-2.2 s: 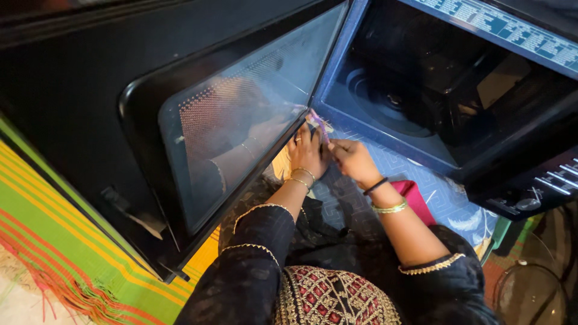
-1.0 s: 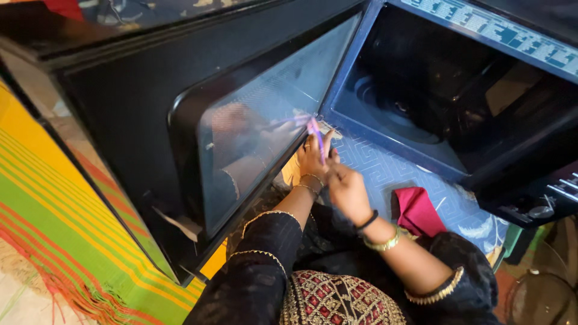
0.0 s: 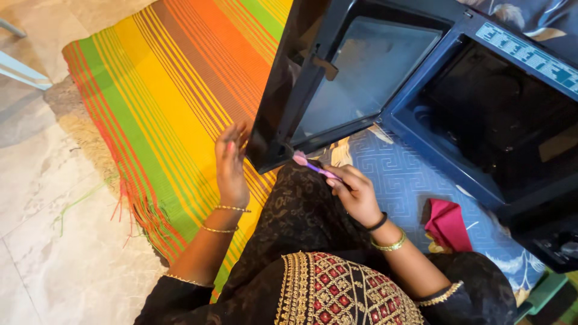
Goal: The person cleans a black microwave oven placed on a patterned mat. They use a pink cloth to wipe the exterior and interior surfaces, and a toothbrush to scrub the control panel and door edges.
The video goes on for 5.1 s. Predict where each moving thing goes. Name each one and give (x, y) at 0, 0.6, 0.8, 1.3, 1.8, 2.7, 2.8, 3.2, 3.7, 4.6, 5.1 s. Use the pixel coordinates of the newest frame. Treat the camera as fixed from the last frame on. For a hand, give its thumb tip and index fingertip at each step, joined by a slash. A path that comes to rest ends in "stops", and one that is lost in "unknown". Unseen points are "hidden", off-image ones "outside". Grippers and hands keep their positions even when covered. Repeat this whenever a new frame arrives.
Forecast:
pink and purple toothbrush: (317, 169) (331, 152) (345, 126) (312, 169) (331, 167) (339, 162) (344, 157) (349, 156) (362, 143) (389, 139) (377, 137)
black microwave door: (352, 83) (359, 75) (365, 68) (359, 72) (354, 76) (350, 82) (351, 81) (351, 83) (350, 86) (340, 86) (340, 86)
left hand: (232, 145)/(235, 127) (278, 153)/(273, 140) (279, 157)/(272, 143) (269, 171)/(264, 136) (294, 173)/(269, 138) (292, 174)/(269, 138) (293, 174)/(271, 139) (292, 175)/(270, 141) (286, 172)/(264, 139) (318, 228)/(325, 223) (364, 178)/(364, 152)
right hand: (330, 181)/(326, 167) (344, 158)/(339, 146) (354, 134)/(350, 121) (324, 176)/(318, 164) (349, 171)/(342, 162) (351, 170)/(346, 162) (353, 167)/(348, 160) (357, 165)/(351, 159) (367, 160)/(362, 154) (389, 157)/(383, 154) (378, 155)/(371, 150)

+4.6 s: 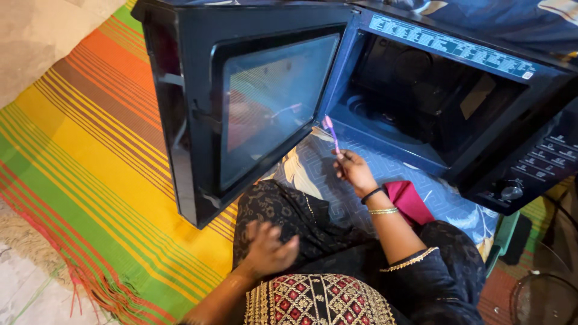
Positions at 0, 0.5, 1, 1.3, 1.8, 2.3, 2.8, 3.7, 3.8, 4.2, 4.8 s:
pink and purple toothbrush: (334, 138) (322, 140) (320, 144) (321, 145) (320, 146) (277, 203) (302, 173) (327, 136) (326, 139) (326, 137) (335, 131)
left hand: (293, 243)/(295, 239) (325, 179)/(316, 156) (326, 191)/(315, 163) (330, 184)/(315, 157) (327, 180)/(319, 154) (326, 180)/(322, 155) (330, 182)/(329, 164) (326, 156)/(301, 139) (328, 140)/(309, 133) (322, 132)/(308, 124) (321, 133)/(313, 135)
right hand: (339, 155)/(333, 153) (327, 156)/(321, 153) (322, 161)/(315, 156) (324, 159)/(316, 158) (326, 160)/(316, 161) (303, 215)/(292, 215) (317, 185)/(309, 175) (336, 150)/(336, 142) (334, 153)/(333, 145) (335, 150)/(332, 142) (342, 146)/(343, 139)

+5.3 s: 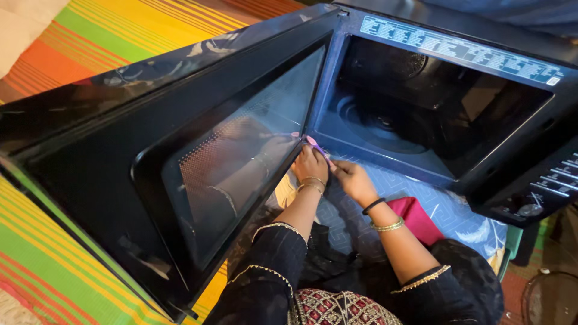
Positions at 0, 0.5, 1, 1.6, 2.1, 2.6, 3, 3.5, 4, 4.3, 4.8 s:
pink and purple toothbrush: (323, 153) (333, 159) (345, 162) (355, 154) (378, 156) (379, 154) (355, 149) (356, 151) (366, 152) (362, 150) (393, 163)
left hand: (316, 149)/(311, 148) (318, 150)/(311, 147) (315, 147)/(307, 143) (314, 144)/(305, 142) (315, 143)/(308, 145) (321, 142)/(304, 140) (320, 142)/(303, 140) (324, 142)/(303, 141) stops
right hand: (332, 166)/(330, 161) (344, 170)/(343, 166) (355, 174)/(358, 165) (367, 163)/(379, 163) (395, 165)/(403, 167) (396, 167)/(405, 170) (367, 162)/(376, 167) (368, 164)/(377, 169) (384, 166)/(385, 171) (377, 165)/(381, 171) (413, 175)/(415, 183)

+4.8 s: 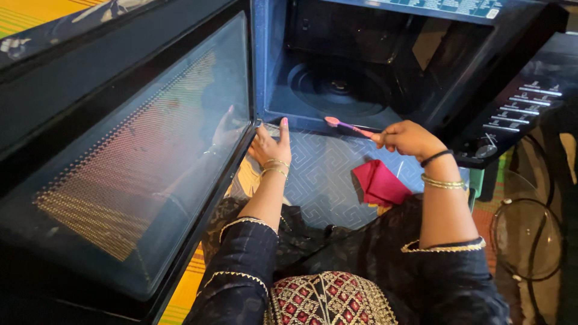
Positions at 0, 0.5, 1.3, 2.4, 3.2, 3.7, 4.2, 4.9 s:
pink and purple toothbrush: (356, 129) (339, 131) (419, 145) (331, 174) (342, 185) (342, 185) (342, 185) hidden
pink cloth: (380, 183) (380, 183) (380, 183) (380, 183) (360, 180) (369, 172) (431, 182) (422, 209)
black microwave door: (134, 158) (134, 158) (134, 158) (134, 158) (128, 166) (157, 156) (250, 171) (369, 280)
left hand: (285, 121)/(260, 120) (286, 123)/(258, 120) (272, 125)/(263, 124) (197, 173)/(221, 162) (200, 189)/(229, 164) (210, 181)/(232, 165) (235, 181)/(257, 177) (280, 176)/(313, 168)
right hand: (377, 139)/(380, 147) (363, 140)/(362, 149) (428, 169)/(430, 171) (344, 188)/(350, 185) (374, 184)/(379, 174) (388, 175)/(395, 170) (471, 217)/(484, 217) unknown

